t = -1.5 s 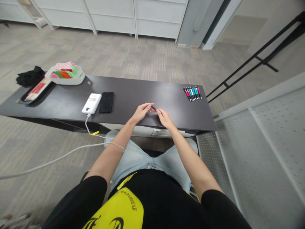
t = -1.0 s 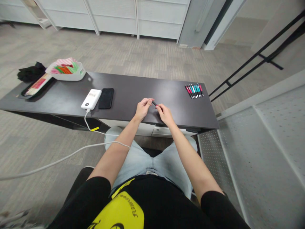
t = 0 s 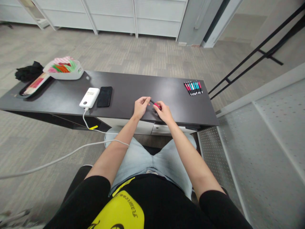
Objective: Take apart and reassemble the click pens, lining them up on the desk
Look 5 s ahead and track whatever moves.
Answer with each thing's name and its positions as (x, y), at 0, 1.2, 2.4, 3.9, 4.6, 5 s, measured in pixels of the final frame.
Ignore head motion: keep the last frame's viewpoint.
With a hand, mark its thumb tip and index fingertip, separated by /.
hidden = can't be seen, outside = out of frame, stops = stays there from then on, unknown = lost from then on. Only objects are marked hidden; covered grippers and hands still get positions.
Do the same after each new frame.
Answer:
black pen grip section: (152, 102) (154, 98) (152, 103) (153, 105) (138, 95) (143, 101)
small dark pen tip: (150, 99) (137, 98) stops
left hand: (152, 95)/(150, 99) (138, 101)/(138, 97) (155, 98)/(151, 101) (155, 97)/(150, 101) (140, 89)/(135, 90) (144, 98)/(142, 98)

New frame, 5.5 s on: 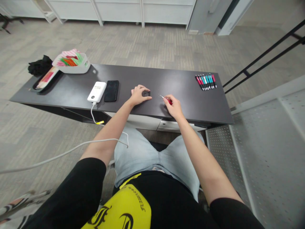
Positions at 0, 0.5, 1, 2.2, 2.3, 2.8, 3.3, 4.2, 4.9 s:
thin white ink refill: (163, 98) (162, 98) (162, 98) (163, 97) (162, 97) (161, 99) (159, 97) (155, 94) (154, 95)
left hand: (149, 99)/(149, 93) (158, 100)/(157, 95) (145, 89)/(147, 90) (152, 97)/(153, 90) (153, 98)/(153, 90) (158, 99)/(160, 100) (155, 98)/(157, 100) (155, 99)/(157, 100) (136, 95)/(133, 89)

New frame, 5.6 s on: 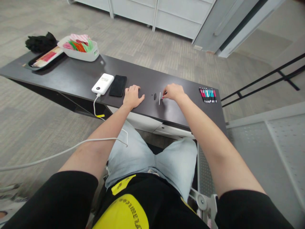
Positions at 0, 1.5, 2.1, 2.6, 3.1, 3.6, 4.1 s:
red pen barrel: (165, 93) (166, 99) stops
left hand: (143, 95)/(141, 90) (142, 95)/(140, 91) (142, 95)/(140, 91) (142, 95)/(139, 84) (143, 95)/(138, 85) stops
right hand: (165, 97)/(163, 96) (164, 105)/(164, 95) (182, 106)/(181, 102) (177, 106)/(183, 96) (176, 106)/(181, 99) stops

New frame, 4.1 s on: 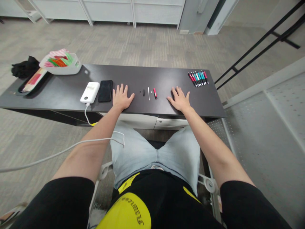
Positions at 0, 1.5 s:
red pen barrel: (155, 94) (162, 96)
left hand: (133, 94)/(125, 86) (151, 93)/(152, 94)
right hand: (167, 97)/(171, 88) (163, 95)/(160, 95)

